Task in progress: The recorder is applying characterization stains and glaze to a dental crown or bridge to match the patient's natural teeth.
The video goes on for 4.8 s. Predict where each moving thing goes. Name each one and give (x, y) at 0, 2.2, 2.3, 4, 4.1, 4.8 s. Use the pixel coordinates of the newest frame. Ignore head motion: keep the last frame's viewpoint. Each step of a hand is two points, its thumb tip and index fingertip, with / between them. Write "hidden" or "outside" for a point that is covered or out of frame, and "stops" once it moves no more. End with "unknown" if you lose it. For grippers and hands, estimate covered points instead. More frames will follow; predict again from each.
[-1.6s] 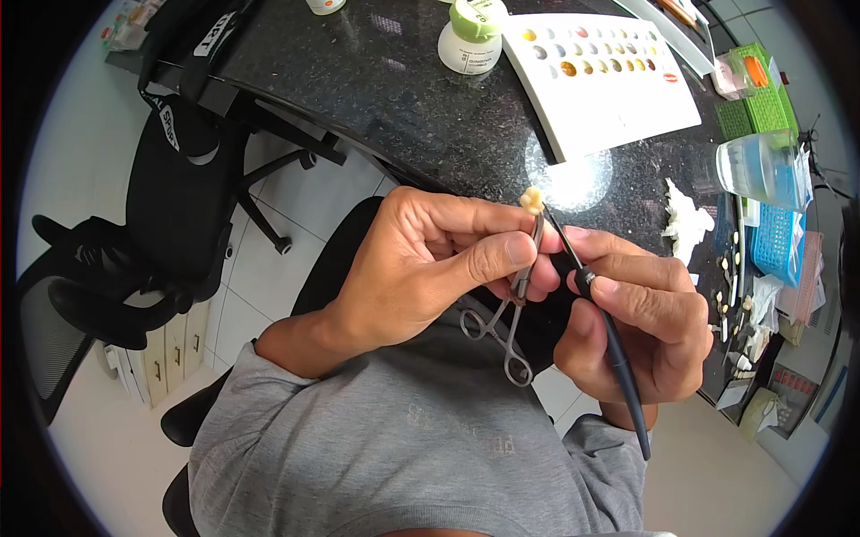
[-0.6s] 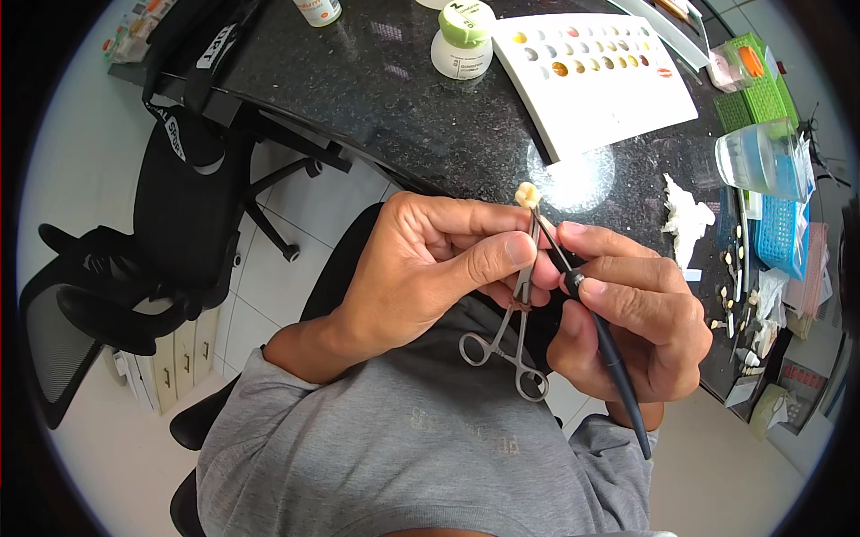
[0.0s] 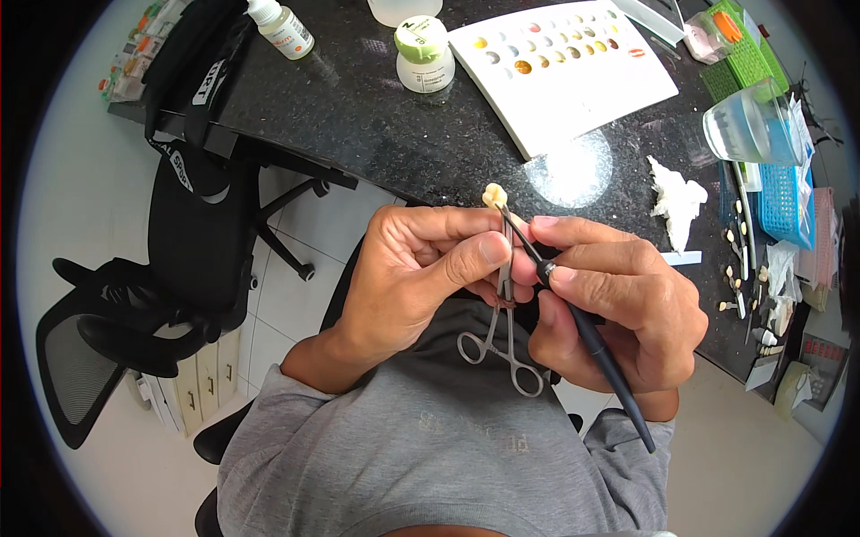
steel locking forceps: (505, 301) (511, 244) (511, 244) (440, 282) stops
dark fine-tipped brush: (585, 329) (612, 338) (612, 338) (643, 8) (639, 7) (652, 62)
ivory dental crown: (494, 196) (526, 228) (526, 228) (507, 277) (508, 278) (518, 276)
left hand: (495, 236)/(525, 233) (496, 251)/(509, 230) (497, 251)/(510, 229) (497, 276)/(509, 257) (498, 277)/(509, 257) (502, 282)/(520, 245)
right hand: (556, 276)/(571, 267) (584, 316)/(601, 290) (585, 317)/(602, 291) (587, 17)/(589, 22) (580, 18)/(581, 23) (579, 55)/(564, 31)

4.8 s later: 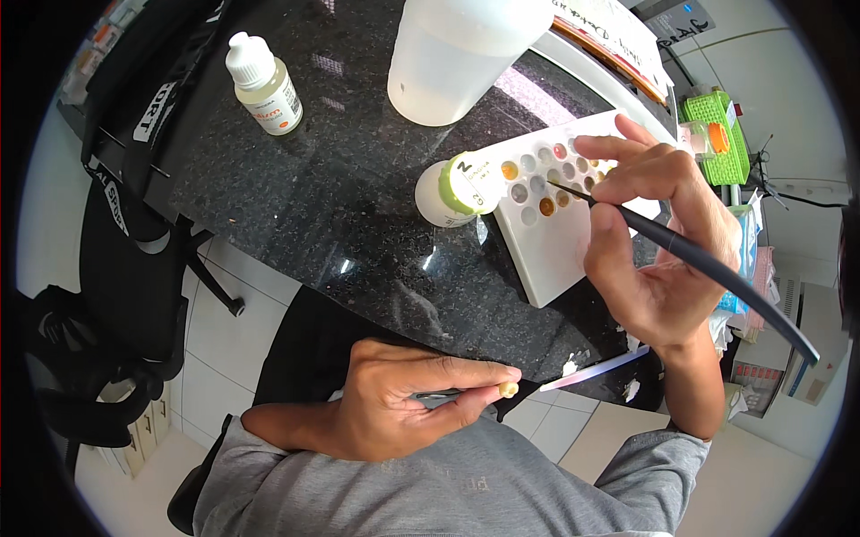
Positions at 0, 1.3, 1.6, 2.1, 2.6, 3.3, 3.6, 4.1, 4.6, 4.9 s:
steel locking forceps: (438, 396) hidden hidden (515, 403) stops
dark fine-tipped brush: (679, 246) (644, 401) (558, 500) (598, 480) (586, 469) (581, 469) (581, 468) (580, 465) (593, 472) (587, 469)
ivory dental crown: (508, 389) hidden (464, 357) (509, 357) stops
left hand: (491, 392)/(512, 365) (449, 360)/(449, 343) (486, 379)/(480, 348) (511, 377)/(524, 355) (513, 376)/(524, 353) unknown
right hand: (610, 209)/(609, 186) (642, 404)/(671, 395) (558, 487)/(574, 487) (553, 439)/(585, 438) (537, 420)/(574, 423) (534, 420)/(567, 424) (532, 421)/(567, 422) (533, 415)/(566, 418) (547, 426)/(582, 427) (539, 422)/(575, 423)

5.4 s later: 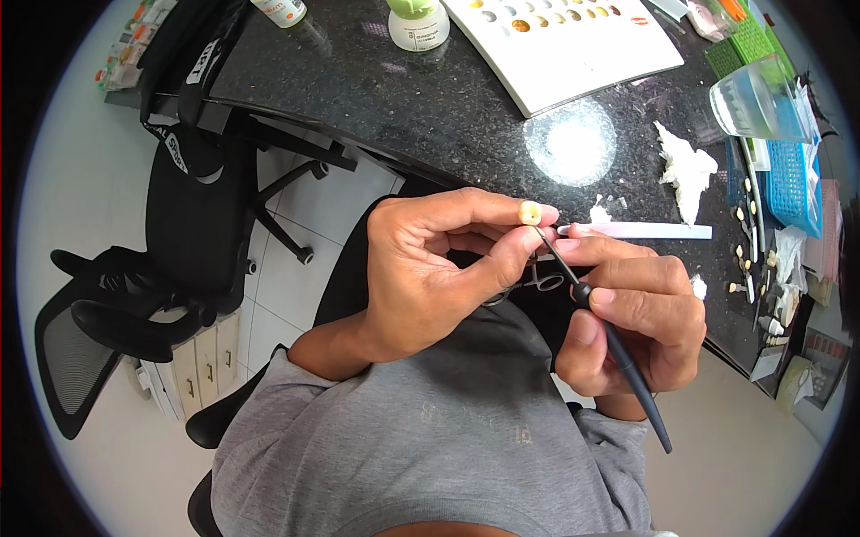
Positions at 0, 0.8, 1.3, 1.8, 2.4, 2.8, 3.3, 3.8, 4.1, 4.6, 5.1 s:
steel locking forceps: (532, 267) (532, 267) (532, 267) (526, 271) (561, 321) (570, 335) (647, 390) (709, 385) (722, 404) (643, 354) (648, 340)
dark fine-tipped brush: (613, 338) (604, 328) (604, 332) (662, 354) (734, 157) (711, 150) (716, 168) (716, 168) (716, 168) (713, 156) (777, 356)
ivory dental crown: (529, 212) (531, 214) (531, 213) (519, 213) (602, 225) (614, 224) (707, 296) (752, 336) (748, 358) (650, 291) (650, 267)
left hand: (529, 238)/(541, 212) (529, 241)/(540, 212) (530, 238)/(541, 214) (522, 233)/(535, 215) (587, 278)/(599, 237) (600, 286)/(598, 255) (689, 345)/(687, 318) (739, 364)/(744, 349) (729, 386)/(736, 368) (647, 321)/(655, 297) (651, 302)/(653, 281)
right hand: (561, 292)/(601, 288) (549, 286)/(592, 279) (554, 292)/(594, 285) (613, 334)/(664, 315) (743, 223)/(753, 183) (741, 208)/(742, 176) (615, 446)/(643, 407) (662, 426)/(676, 425) (744, 414)/(756, 414) (729, 193)/(734, 163) (772, 336)/(782, 310)

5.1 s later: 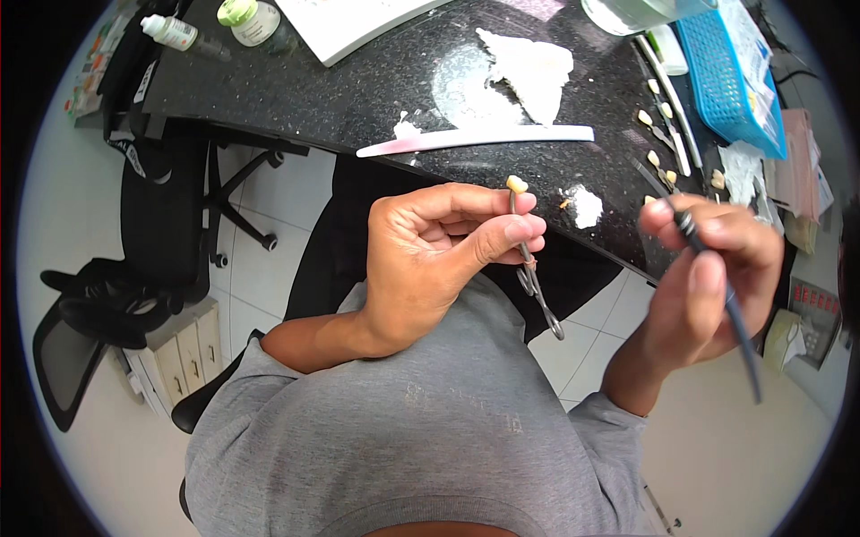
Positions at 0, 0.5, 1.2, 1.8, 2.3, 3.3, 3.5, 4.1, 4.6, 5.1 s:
steel locking forceps: (529, 268) (528, 268) (526, 263) (528, 263) (527, 262) (516, 271) (499, 289) (533, 319) (727, 316) (742, 290)
dark fine-tipped brush: (712, 275) (610, 290) (601, 285) (601, 289) (599, 286) (759, 270) (708, 175) (621, 88) stops
ivory dental crown: (516, 184) (507, 179) (505, 180) (511, 185) (511, 187) (493, 190) (486, 216) (514, 205) (778, 254) (777, 227)
left hand: (521, 222)/(527, 201) (511, 215)/(525, 201) (508, 216)/(521, 199) (514, 222)/(525, 202) (514, 222)/(525, 202) (499, 223)/(515, 207) (496, 246)/(516, 223) (534, 257)/(565, 236) (761, 306)/(757, 278) (741, 301)/(744, 281)
right hand: (700, 248)/(711, 212) (563, 275)/(597, 243) (563, 267)/(589, 230) (564, 272)/(588, 239) (563, 271)/(584, 230) (714, 240)/(729, 211) (690, 194)/(706, 146) (685, 198)/(692, 191) (688, 360)/(693, 349) (772, 312)/(775, 310)

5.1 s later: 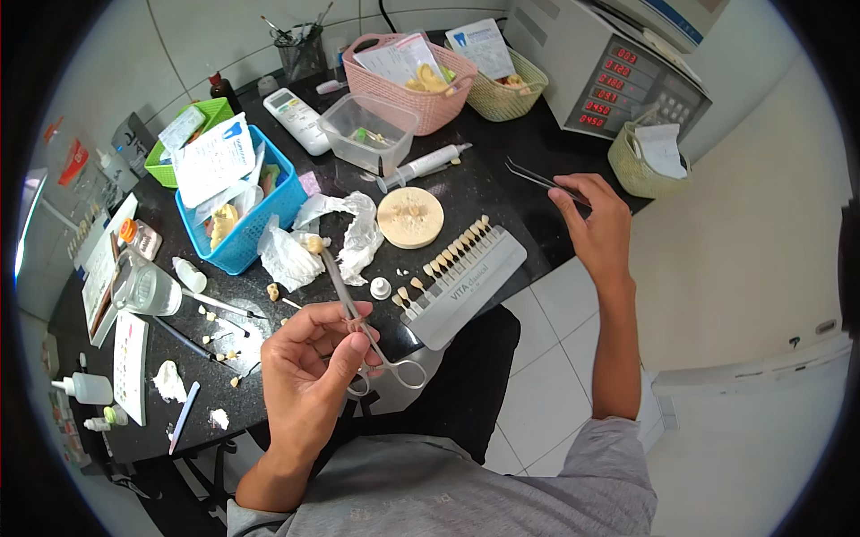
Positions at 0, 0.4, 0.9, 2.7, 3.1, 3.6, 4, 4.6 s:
steel locking forceps: (357, 326) (369, 292) (372, 260) (369, 236) (365, 237) (286, 292) stops
ivory dental crown: (314, 244) (349, 210) (357, 181) (385, 145) (393, 130) (433, 215) (428, 221) (427, 226)
curved steel tweezers: (548, 184) (539, 169) (497, 134) (470, 121) (468, 115) (479, 187) (471, 192) (465, 191)
left hand: (364, 336)/(363, 311) (369, 302)/(370, 284) (379, 271)/(377, 252) (368, 255)/(362, 239) (369, 262)/(358, 258) (312, 302)/(291, 301) stops
right hand: (557, 197)/(562, 187) (564, 179)/(562, 169) (528, 142)/(512, 124) (504, 125)/(488, 103) (501, 118)/(493, 103) (511, 177)/(498, 168) (503, 181)/(489, 172) (498, 177)/(482, 170)

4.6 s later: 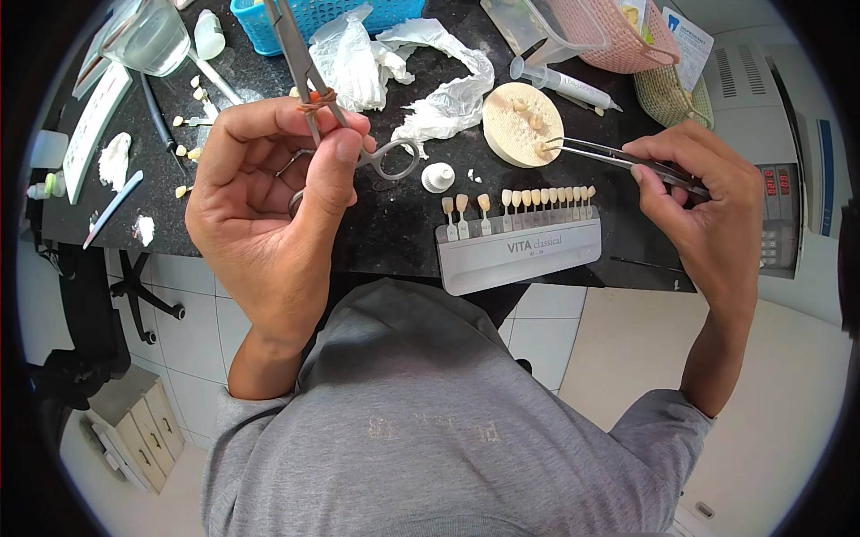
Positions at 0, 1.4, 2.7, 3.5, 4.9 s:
steel locking forceps: (318, 102) (245, 224) (552, 395) (543, 362) (298, 271)
curved steel tweezers: (623, 158) (647, 178) (650, 187) stops
yellowish dental crown: (296, 98) (296, 98) (296, 98) (296, 98) (129, 165)
left hand: (342, 137)/(313, 121) (267, 242)/(254, 172) (572, 410)/(592, 398) (357, 258)/(360, 235) (103, 184)/(143, 123)
right hand: (650, 173)/(642, 152) (654, 195)/(657, 178) (531, 419)/(535, 391) (510, 385)/(522, 359) (269, 356)/(289, 285)

